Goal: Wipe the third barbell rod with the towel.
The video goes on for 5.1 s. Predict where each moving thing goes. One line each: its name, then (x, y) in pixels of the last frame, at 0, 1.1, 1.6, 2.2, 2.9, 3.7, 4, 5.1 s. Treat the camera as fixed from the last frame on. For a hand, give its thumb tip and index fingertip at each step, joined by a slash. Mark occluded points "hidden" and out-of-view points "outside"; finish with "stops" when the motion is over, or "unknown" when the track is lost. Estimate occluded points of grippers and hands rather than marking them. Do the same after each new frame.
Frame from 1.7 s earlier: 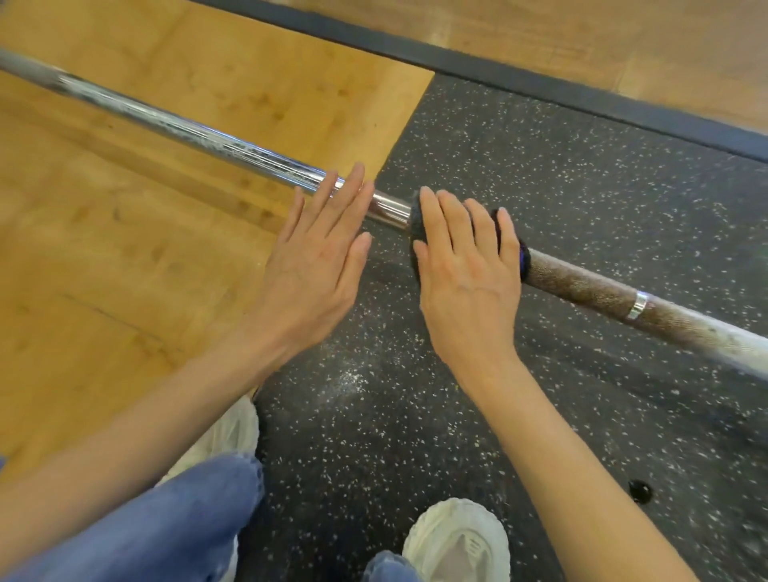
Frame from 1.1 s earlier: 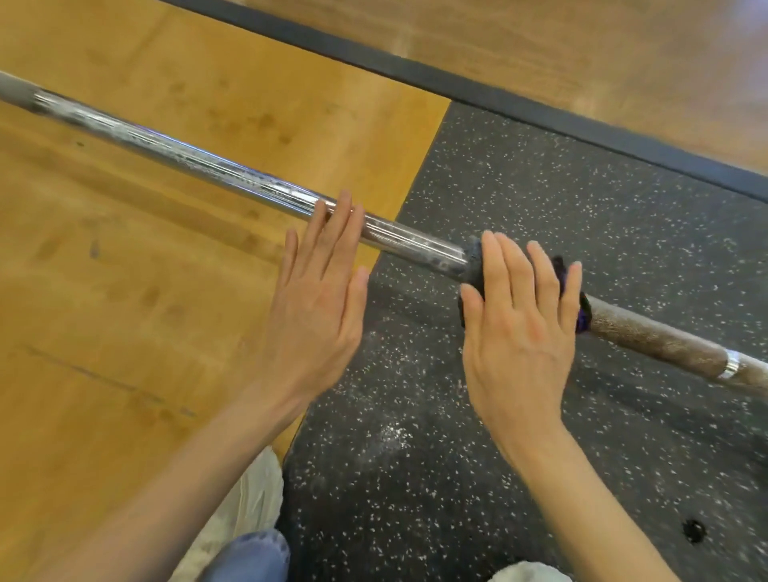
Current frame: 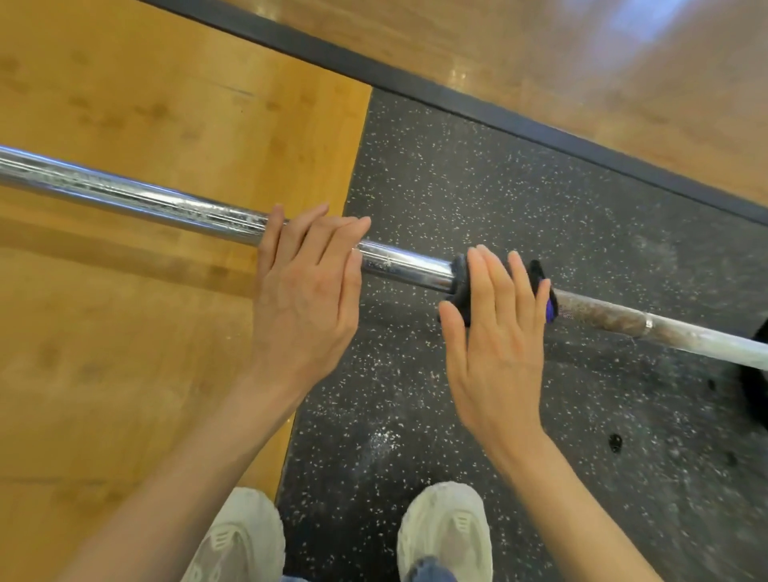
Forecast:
dark grey and blue towel: (502, 292) (465, 347) (472, 380) (474, 344) (495, 280) (476, 211) (494, 203) (466, 232)
steel barbell: (240, 224) (251, 307) (231, 342) (240, 298) (262, 223) (282, 156) (290, 144) (263, 181)
left hand: (347, 247)/(360, 222) (333, 336)/(335, 283) (338, 371)/(337, 311) (355, 324)/(336, 265) (368, 238)/(348, 199) (382, 161)/(367, 147) (381, 146)/(374, 140) (367, 192)/(368, 176)
right hand: (455, 296)/(477, 255) (420, 297)/(407, 336) (442, 370)/(430, 361) (431, 327)/(433, 298) (458, 283)/(476, 236) (438, 218)/(459, 167) (458, 203)/(481, 159) (442, 201)/(443, 224)

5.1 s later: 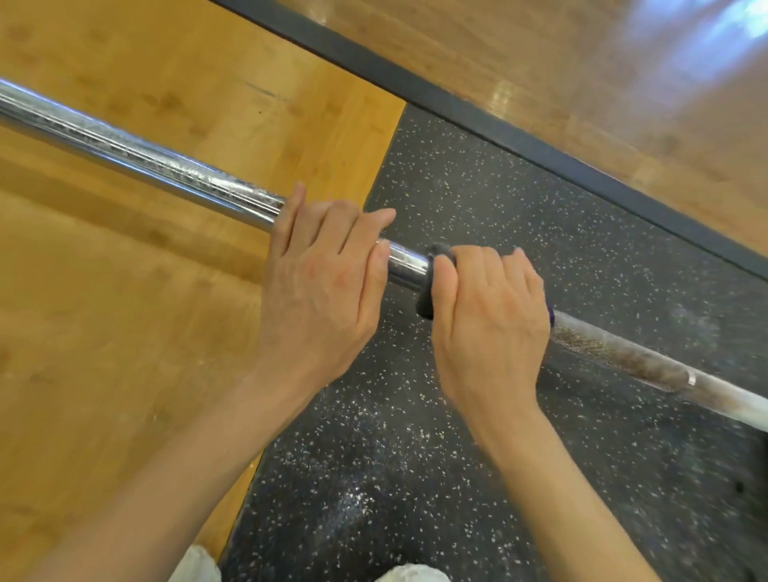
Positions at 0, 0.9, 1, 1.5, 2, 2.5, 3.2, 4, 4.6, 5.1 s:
dark grey and blue towel: (484, 294) (452, 348) (446, 352) (477, 356) (400, 307) (449, 332) (416, 352) (389, 435) (353, 474) (369, 469)
steel barbell: (252, 205) (173, 254) (175, 257) (200, 259) (185, 242) (197, 233) (152, 250) (107, 340) (48, 385) (65, 378)
left hand: (372, 234)/(378, 211) (316, 283)/(328, 217) (328, 288)/(340, 228) (329, 279)/(343, 228) (258, 279)/(272, 212) (259, 236)/(272, 181) (247, 277)/(268, 238) (208, 369)/(237, 317) (192, 426)/(219, 352) (203, 416)/(223, 342)
right hand: (460, 255)/(458, 277) (404, 327)/(421, 291) (409, 344)/(428, 290) (434, 351)/(460, 297) (360, 310)/(377, 253) (416, 324)/(428, 278) (391, 347)/(396, 302) (377, 380)/(353, 408) (323, 447)/(312, 423) (329, 438)/(338, 389)

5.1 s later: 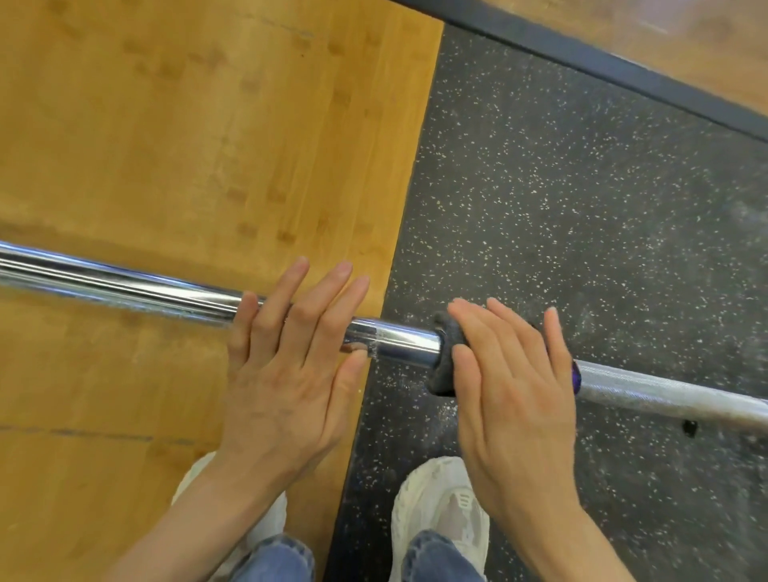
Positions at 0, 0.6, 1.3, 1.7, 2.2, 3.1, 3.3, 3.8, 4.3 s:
dark grey and blue towel: (502, 360) (509, 301) (516, 215) (532, 176) (484, 143) (454, 237) (461, 240) (492, 274) (451, 275)
steel barbell: (240, 310) (256, 245) (276, 140) (285, 101) (277, 90) (257, 171) (251, 187) (259, 215) (270, 227)
left hand: (355, 330)/(353, 269) (367, 260)/(366, 213) (383, 133)/(387, 145) (389, 89)/(388, 118) (389, 83)/(390, 113) (372, 174)/(385, 165) (371, 194)/(382, 172) (267, 207)/(263, 136) (262, 213)/(280, 172)
right hand: (467, 336)/(451, 304) (486, 296)/(490, 247) (494, 223)/(527, 172) (506, 189)/(548, 134) (440, 130)/(451, 103) (423, 156)/(435, 192) (415, 216)/(410, 238) (446, 235)/(440, 212) (423, 249)/(405, 225)

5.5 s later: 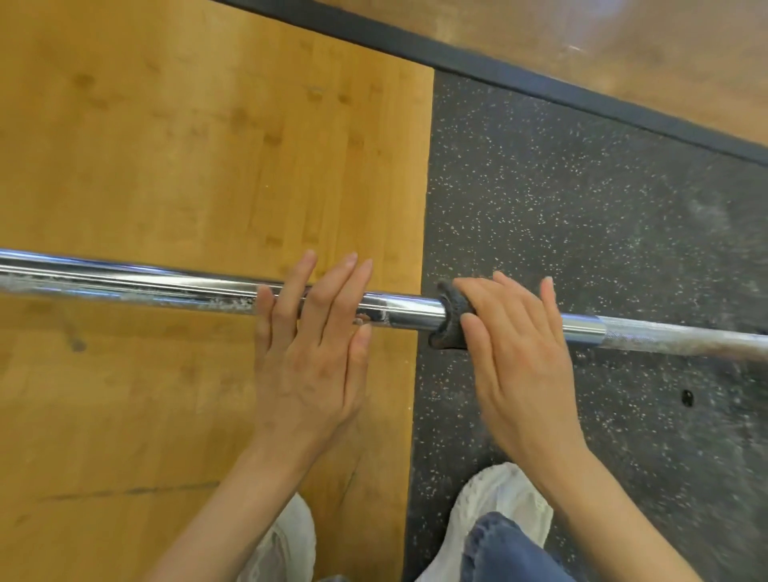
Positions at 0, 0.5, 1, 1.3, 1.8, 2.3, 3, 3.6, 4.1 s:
dark grey and blue towel: (492, 318) (461, 300) (463, 267) (437, 228) (478, 199) (447, 169) (448, 204) (451, 240) (365, 264)
steel barbell: (282, 298) (274, 278) (285, 239) (297, 204) (307, 153) (312, 136) (321, 181) (336, 230) (352, 256)
left hand: (355, 309)/(353, 256) (359, 288)/(355, 242) (363, 240)/(356, 213) (362, 199)/(359, 187) (359, 137)/(366, 147) (359, 119)/(369, 130) (359, 170)/(362, 141) (264, 189)/(261, 145) (256, 220)/(258, 176)
right hand: (475, 307)/(453, 284) (434, 287)/(432, 248) (447, 274)/(457, 224) (411, 240)/(426, 190) (456, 216)/(480, 164) (418, 100)/(424, 162) (418, 174)/(416, 186) (414, 228)/(399, 206) (318, 231)/(300, 229)

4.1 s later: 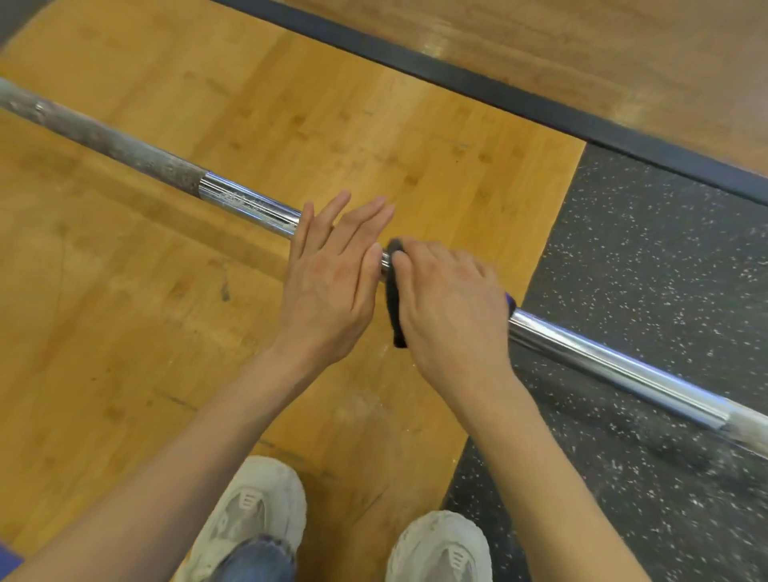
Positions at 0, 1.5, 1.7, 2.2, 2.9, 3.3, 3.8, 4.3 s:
dark grey and blue towel: (446, 298) (454, 267) (510, 264) (468, 209) (460, 186) (457, 194) (415, 199) (442, 220)
steel barbell: (438, 288) (440, 256) (436, 233) (451, 197) (458, 190) (451, 194) (433, 207) (439, 210)
left hand: (368, 235)/(383, 204) (375, 202)/(390, 183) (386, 183)/(397, 173) (400, 148)/(406, 162) (404, 137)/(414, 145) (397, 148)/(407, 149) (342, 141)/(364, 131) (340, 142)/(362, 127)
right hand: (412, 256)/(403, 253) (424, 264)/(435, 219) (486, 267)/(517, 224) (449, 218)/(464, 161) (416, 194)/(439, 171) (426, 176)/(437, 194) (380, 186)/(401, 158) (416, 219)/(436, 175)

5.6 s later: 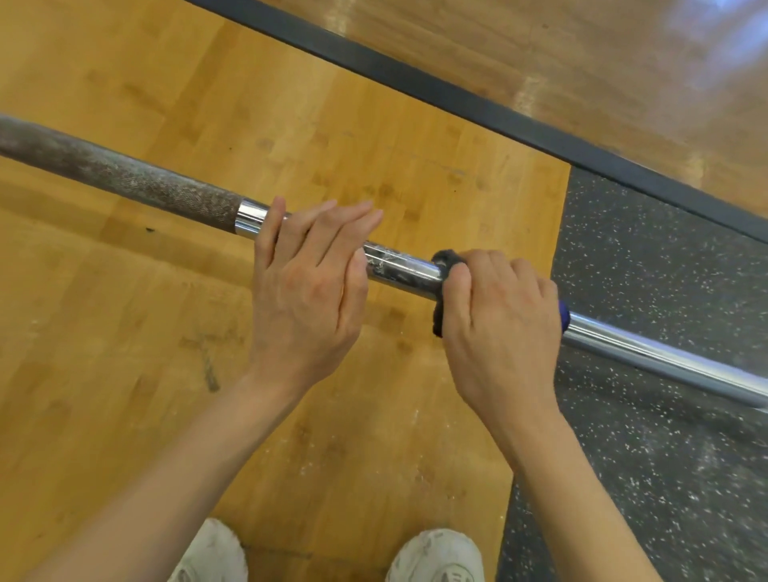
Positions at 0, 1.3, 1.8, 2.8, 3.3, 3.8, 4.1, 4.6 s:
dark grey and blue towel: (498, 299) (432, 298) (421, 286) (435, 285) (358, 258) (392, 287) (342, 279) (380, 309)
steel barbell: (498, 302) (473, 312) (481, 313) (496, 314) (453, 297) (427, 291) (403, 295) (400, 318)
left hand: (351, 238)/(368, 208) (302, 243)/(327, 193) (274, 234)/(300, 188) (232, 222)/(248, 166) (231, 227)/(253, 168) (212, 227)/(244, 177) (211, 237)/(241, 186) (206, 254)/(236, 196)
right hand: (466, 258)/(450, 280) (417, 221)/(426, 266) (399, 219)/(407, 262) (398, 293)/(414, 236) (308, 264)/(333, 211) (375, 244)/(375, 270) (321, 233)/(317, 263) (374, 253)/(378, 298)

